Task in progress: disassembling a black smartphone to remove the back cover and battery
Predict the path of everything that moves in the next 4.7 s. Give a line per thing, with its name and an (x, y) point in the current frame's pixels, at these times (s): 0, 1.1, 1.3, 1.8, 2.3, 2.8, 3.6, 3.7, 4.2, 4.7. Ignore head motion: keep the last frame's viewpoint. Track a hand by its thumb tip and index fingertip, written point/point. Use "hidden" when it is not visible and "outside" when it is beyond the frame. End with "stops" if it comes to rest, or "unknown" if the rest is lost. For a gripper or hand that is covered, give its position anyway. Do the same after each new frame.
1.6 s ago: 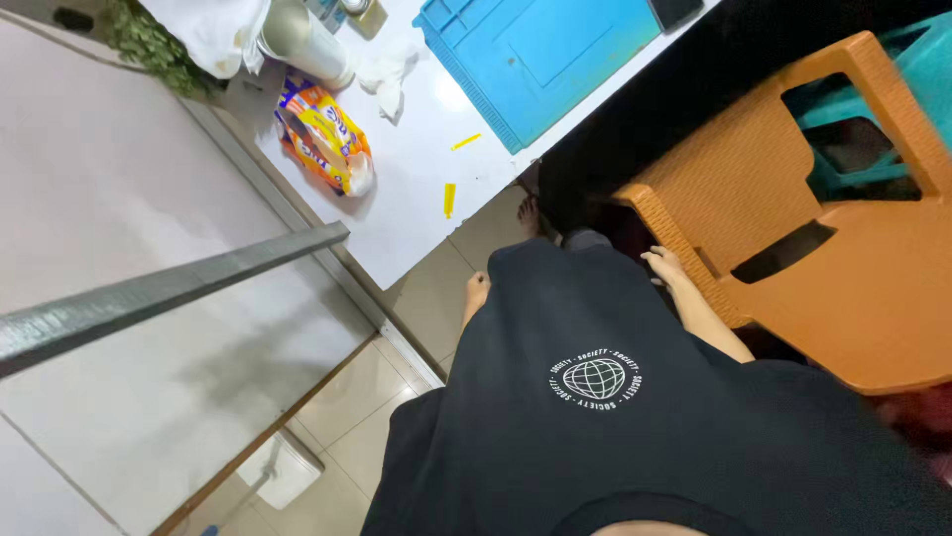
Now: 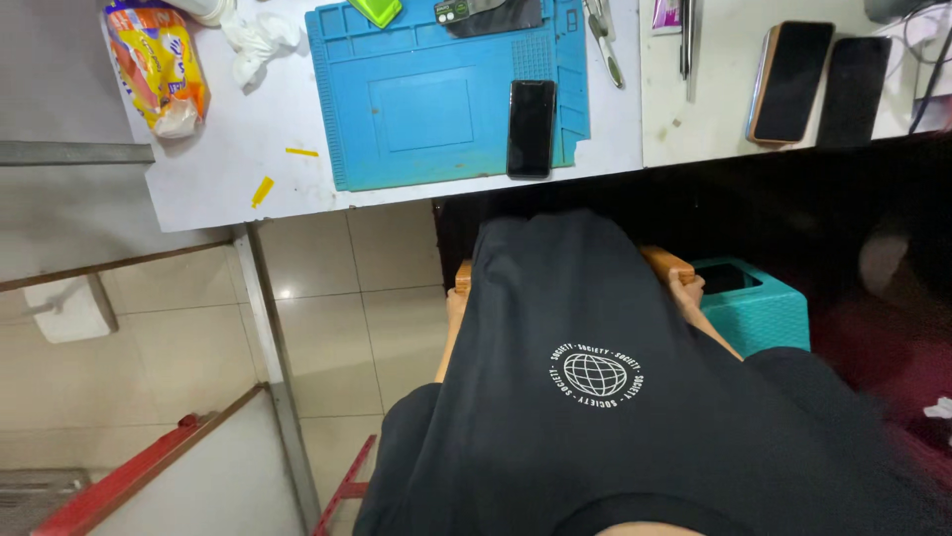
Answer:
orange plastic chair: (666, 268) (683, 312) (704, 292) (717, 282) (742, 257) (713, 157) stops
black smartphone: (531, 128) (531, 128) (531, 128) (531, 128) (531, 128) (531, 128) (680, 143) (680, 138) (691, 105) (700, 92)
left hand: (460, 283)/(445, 289) (475, 279)/(464, 287) (473, 292)/(471, 304) (474, 295)/(474, 310) (494, 294)/(495, 310) (660, 171)/(645, 170) (719, 112)/(697, 111) (719, 107)/(699, 104) (714, 88)/(708, 74) (733, 66)/(728, 55)
right hand: (665, 255)/(678, 267) (666, 269)/(676, 286) (683, 283)/(687, 297) (695, 277)/(702, 297) (721, 255)/(726, 275) (779, 219)/(765, 223) (736, 140)/(731, 117) (734, 135)/(730, 109) (772, 75)/(736, 68) (760, 68)/(732, 49)

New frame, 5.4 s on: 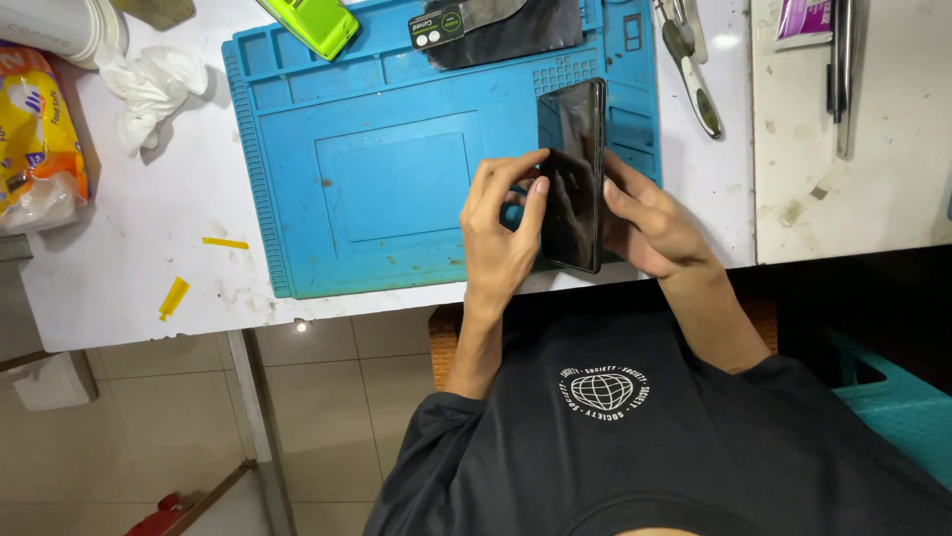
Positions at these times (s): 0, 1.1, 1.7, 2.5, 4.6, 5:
black smartphone: (573, 176) (595, 173) (627, 204) (619, 203) (612, 160) (607, 156)
left hand: (541, 174)/(543, 149) outside/(405, 2) (550, 170)/(556, 167) (558, 163)/(569, 158) unknown
right hand: (604, 190)/(577, 151) (604, 178)/(576, 143) (633, 191)/(605, 189) (628, 199)/(604, 196) (582, 161)/(577, 127) (581, 163)/(575, 128)

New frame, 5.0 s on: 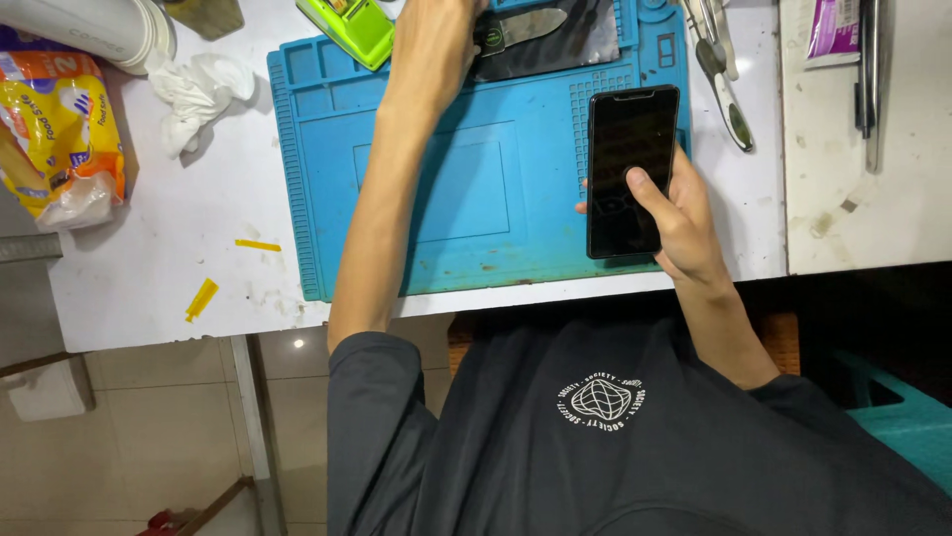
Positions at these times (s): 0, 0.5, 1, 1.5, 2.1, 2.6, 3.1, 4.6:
left hand: (451, 32)/(459, 14) (581, 136)/(578, 124) (583, 143)/(571, 121) (573, 146)/(559, 121) (579, 141)/(574, 120) (574, 151)/(561, 125) (578, 150)/(574, 126) (562, 137)/(572, 131)
right hand: (629, 170)/(620, 138) (624, 178)/(619, 142) (615, 186)/(616, 140) (616, 190)/(616, 146) (614, 192)/(616, 143) (612, 195)/(615, 141) (615, 193)/(615, 137) (616, 186)/(612, 138)

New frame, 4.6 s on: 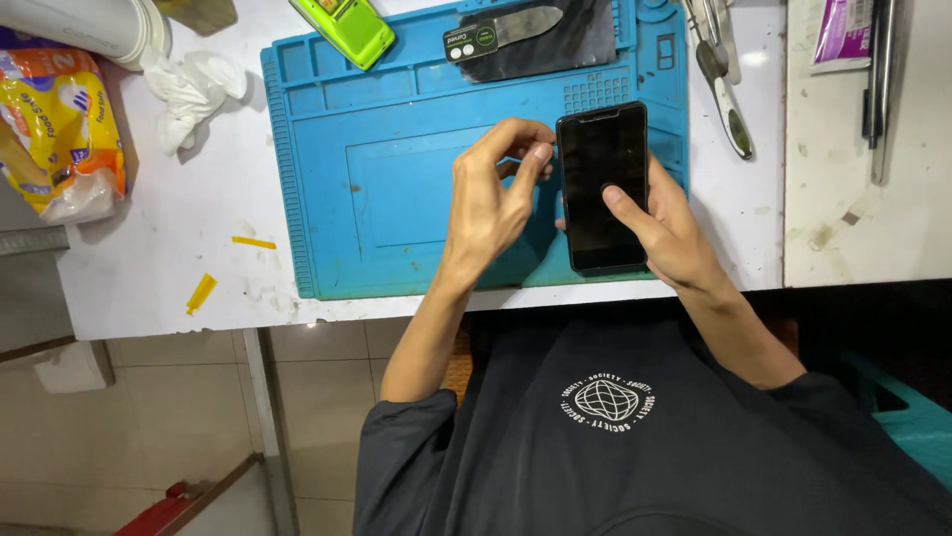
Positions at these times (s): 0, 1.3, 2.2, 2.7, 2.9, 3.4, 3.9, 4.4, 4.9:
black smartphone: (605, 188) (641, 183) (608, 198) (611, 183) (609, 185) (630, 179) (633, 175) (652, 182) (649, 183)
flat metal pry tool with black-green handle: (501, 33) (501, 33) (501, 33) (501, 33) (506, 32) (484, 57) (522, 181) (596, 196) hidden
left hand: (543, 139)/(554, 134) (498, 114)/(502, 107) (578, 175)/(601, 153) (557, 134)/(558, 74) (486, 55)/(467, 16) (483, 96)/(464, 93) (528, 180)/(531, 188) (600, 208)/(603, 210) (583, 196)/(586, 201)
right hand: (599, 191)/(596, 140) (651, 175)/(612, 139) (662, 198)/(591, 173) (628, 208)/(610, 152) (627, 208)/(607, 154) (640, 191)/(615, 139) (645, 187)/(636, 126) (650, 195)/(678, 144) (625, 201)/(670, 158)

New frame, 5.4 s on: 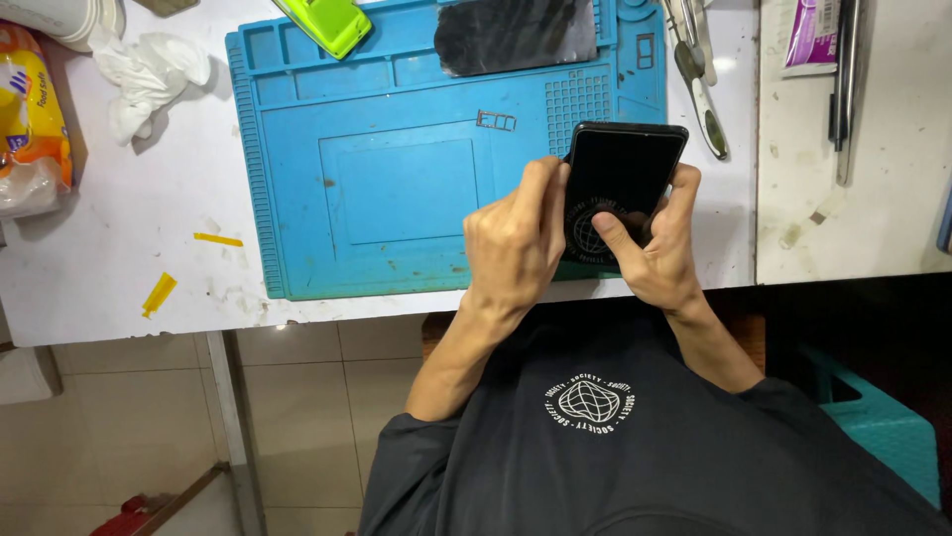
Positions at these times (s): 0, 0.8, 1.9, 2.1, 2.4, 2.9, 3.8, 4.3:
black smartphone: (619, 194) (616, 209) (610, 211) (607, 214) (611, 214) stops
left hand: (554, 170)/(564, 173) (550, 164)/(557, 167) (536, 164)/(547, 178) (529, 165)/(537, 183) (533, 165)/(534, 183) (545, 170)/(554, 185) (535, 161)/(553, 176) (524, 157)/(533, 182)
right hand: (594, 210)/(635, 177) (601, 230)/(639, 200) (603, 232)/(639, 214) (598, 235)/(636, 216) (611, 233)/(647, 207) (617, 239)/(655, 208) (609, 235)/(649, 210) (609, 244)/(635, 213)

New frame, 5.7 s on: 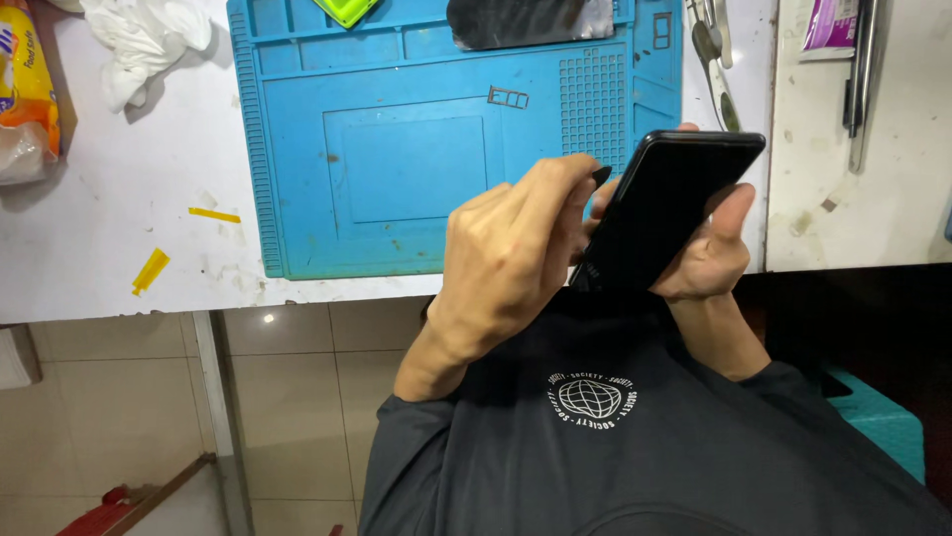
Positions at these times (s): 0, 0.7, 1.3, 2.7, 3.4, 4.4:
black smartphone: (665, 208) (671, 231) (675, 223) (658, 220) (640, 206) (637, 197)
left hand: (586, 186)/(590, 180) (612, 199)/(624, 189) (600, 187)/(603, 178) (565, 164)/(599, 169) (535, 155)/(569, 162) (544, 148)/(563, 155)
right hand: (747, 193)/(683, 127) (756, 217)/(662, 176) (750, 241)/(654, 178) (743, 231)/(635, 188) (691, 216)/(587, 197) (676, 199)/(583, 166)

